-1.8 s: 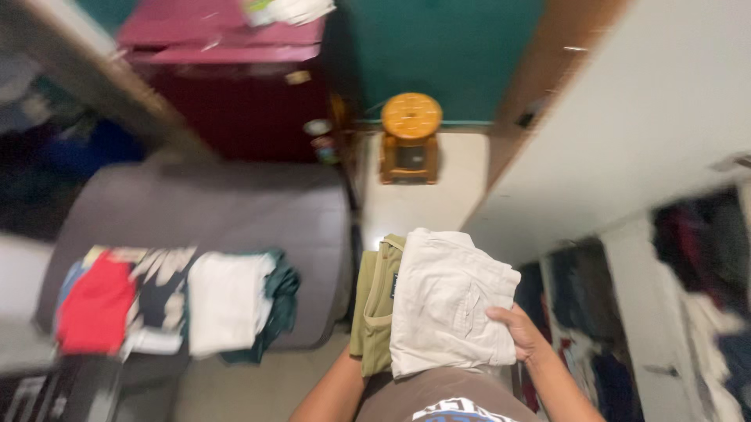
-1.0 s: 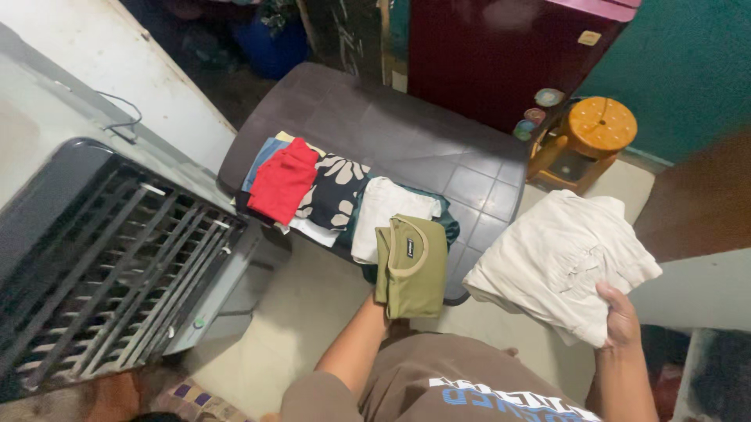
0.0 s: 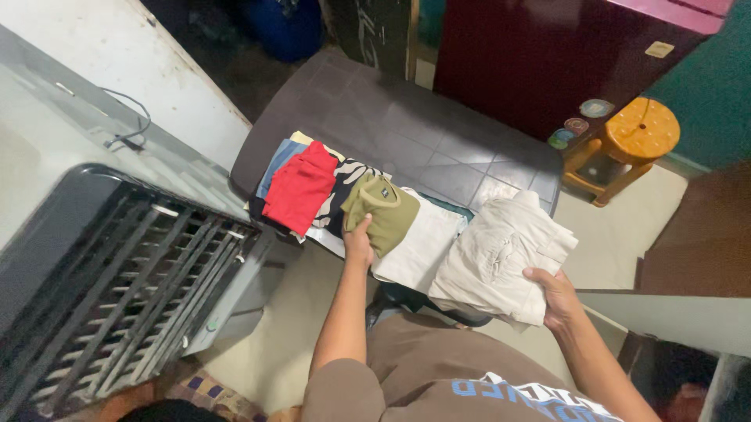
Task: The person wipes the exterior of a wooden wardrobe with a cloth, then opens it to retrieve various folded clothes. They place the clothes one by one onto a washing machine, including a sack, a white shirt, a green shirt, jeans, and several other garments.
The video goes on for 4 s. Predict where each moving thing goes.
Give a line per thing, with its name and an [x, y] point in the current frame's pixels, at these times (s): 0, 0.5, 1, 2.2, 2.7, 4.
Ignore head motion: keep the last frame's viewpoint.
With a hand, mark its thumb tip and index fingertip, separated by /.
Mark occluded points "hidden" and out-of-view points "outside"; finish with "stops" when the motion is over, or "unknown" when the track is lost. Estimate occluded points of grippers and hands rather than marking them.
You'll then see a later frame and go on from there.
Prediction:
olive green folded t-shirt: [381, 213] [369, 218] [400, 234] stops
off-white folded trousers: [505, 258] [431, 250] [458, 278] stops
left hand: [370, 218]/[360, 204] [361, 246]/[350, 243] [472, 296]/[465, 293] outside outside outside
right hand: [527, 274]/[523, 248] [469, 278]/[479, 271] [519, 368]/[515, 362] outside outside outside

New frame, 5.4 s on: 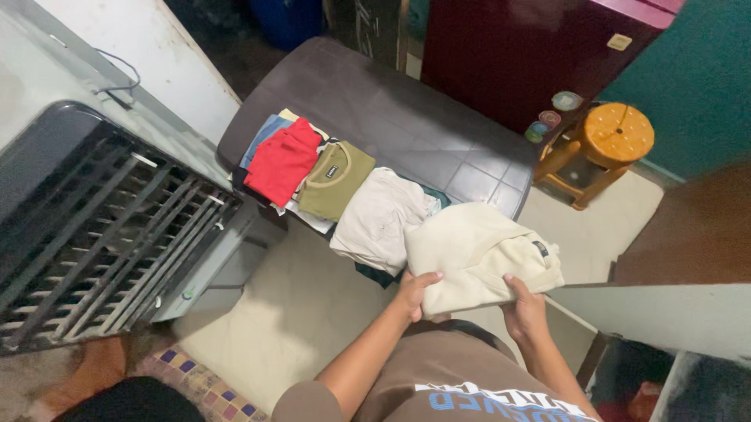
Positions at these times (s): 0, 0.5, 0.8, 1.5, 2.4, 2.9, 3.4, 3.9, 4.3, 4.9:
cream folded sweater: [479, 258] [396, 172] [291, 105] [254, 125] stops
left hand: [439, 276]/[436, 261] [368, 211]/[362, 192] [289, 157]/[289, 149] [314, 204]/[296, 218] [480, 388]/[483, 391] outside outside outside outside outside
right hand: [506, 278]/[509, 264] [445, 194]/[448, 188] [401, 191]/[394, 180] [403, 240]/[400, 231] outside outside outside outside outside outside

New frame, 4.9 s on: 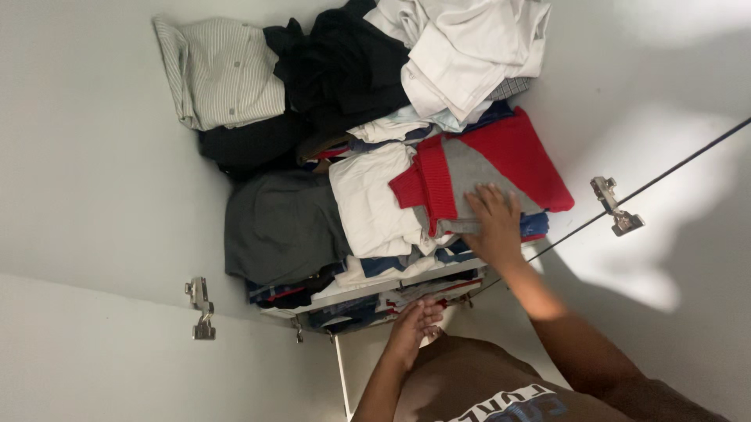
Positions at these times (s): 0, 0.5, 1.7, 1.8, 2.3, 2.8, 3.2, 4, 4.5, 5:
red and grey sweater: [487, 176] [478, 196] outside outside outside outside outside outside outside hidden
left hand: [421, 301]/[433, 302] [409, 298]/[429, 296] outside outside outside outside outside outside outside outside
right hand: [463, 236]/[468, 198] [507, 235]/[502, 205] [399, 419]/[372, 378] outside outside outside outside outside outside outside

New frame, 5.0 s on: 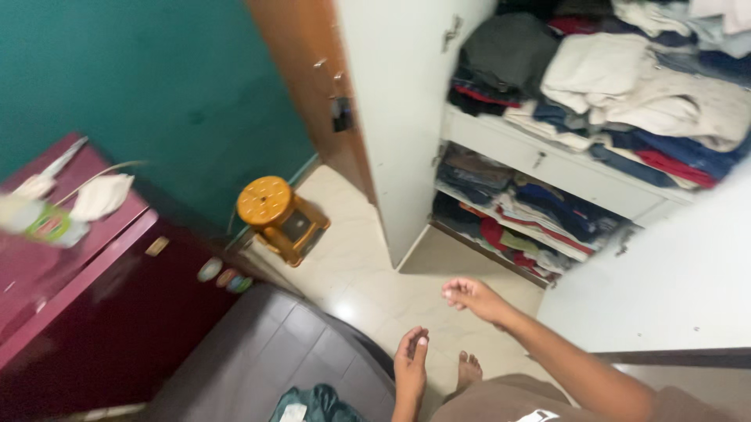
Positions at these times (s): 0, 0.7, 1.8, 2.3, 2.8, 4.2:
white folded garment: [593, 70] [593, 70] [558, 113] [516, 156] [491, 170] outside
left hand: [424, 338]/[422, 327] [469, 200]/[473, 194] [522, 115]/[535, 114] [475, 134]/[498, 139] [444, 166]/[463, 168] outside
right hand: [446, 294]/[441, 292] [549, 198]/[538, 197] [602, 143]/[577, 149] [581, 144]/[553, 144] [544, 153]/[529, 150] [283, 407]/[271, 388]

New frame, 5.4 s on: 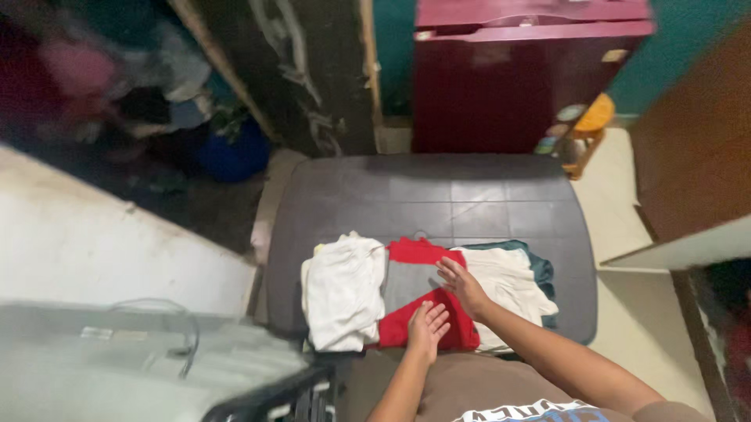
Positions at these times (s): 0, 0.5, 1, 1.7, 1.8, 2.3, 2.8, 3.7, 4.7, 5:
dark grey folded garment: outside outside outside outside outside outside outside outside [741, 323] [654, 316]
left hand: [425, 303]/[432, 301] [530, 321]/[537, 320] [730, 390]/[732, 389] outside outside outside outside outside outside [691, 348]/[669, 310]
right hand: [457, 263]/[442, 258] [693, 405]/[663, 378] outside outside outside outside outside outside outside [720, 323]/[673, 322]

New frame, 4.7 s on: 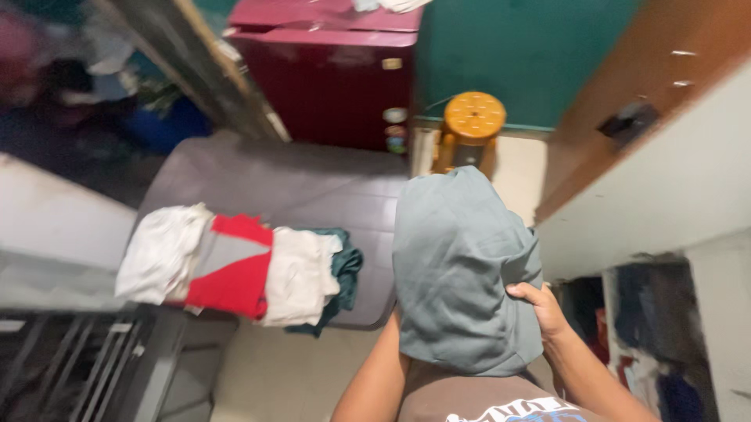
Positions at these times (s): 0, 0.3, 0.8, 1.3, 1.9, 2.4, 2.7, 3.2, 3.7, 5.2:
dark grey folded garment: [466, 272] [403, 262] [362, 250] [321, 242] [272, 227] [243, 248] [243, 248] hidden hidden hidden
left hand: [450, 265]/[458, 236] [367, 268]/[384, 244] [321, 241]/[350, 228] [272, 233]/[302, 226] [219, 219]/[232, 222] [270, 251]/[264, 238] [328, 272]/[334, 258] [435, 347]/[444, 336] [535, 404]/[543, 391] outside
right hand: [513, 289]/[499, 269] [453, 272]/[432, 272] [404, 236]/[387, 241] [352, 228]/[344, 230] [292, 238]/[303, 228] [328, 253]/[338, 246] [403, 298]/[415, 290] [499, 412]/[508, 398] outside outside

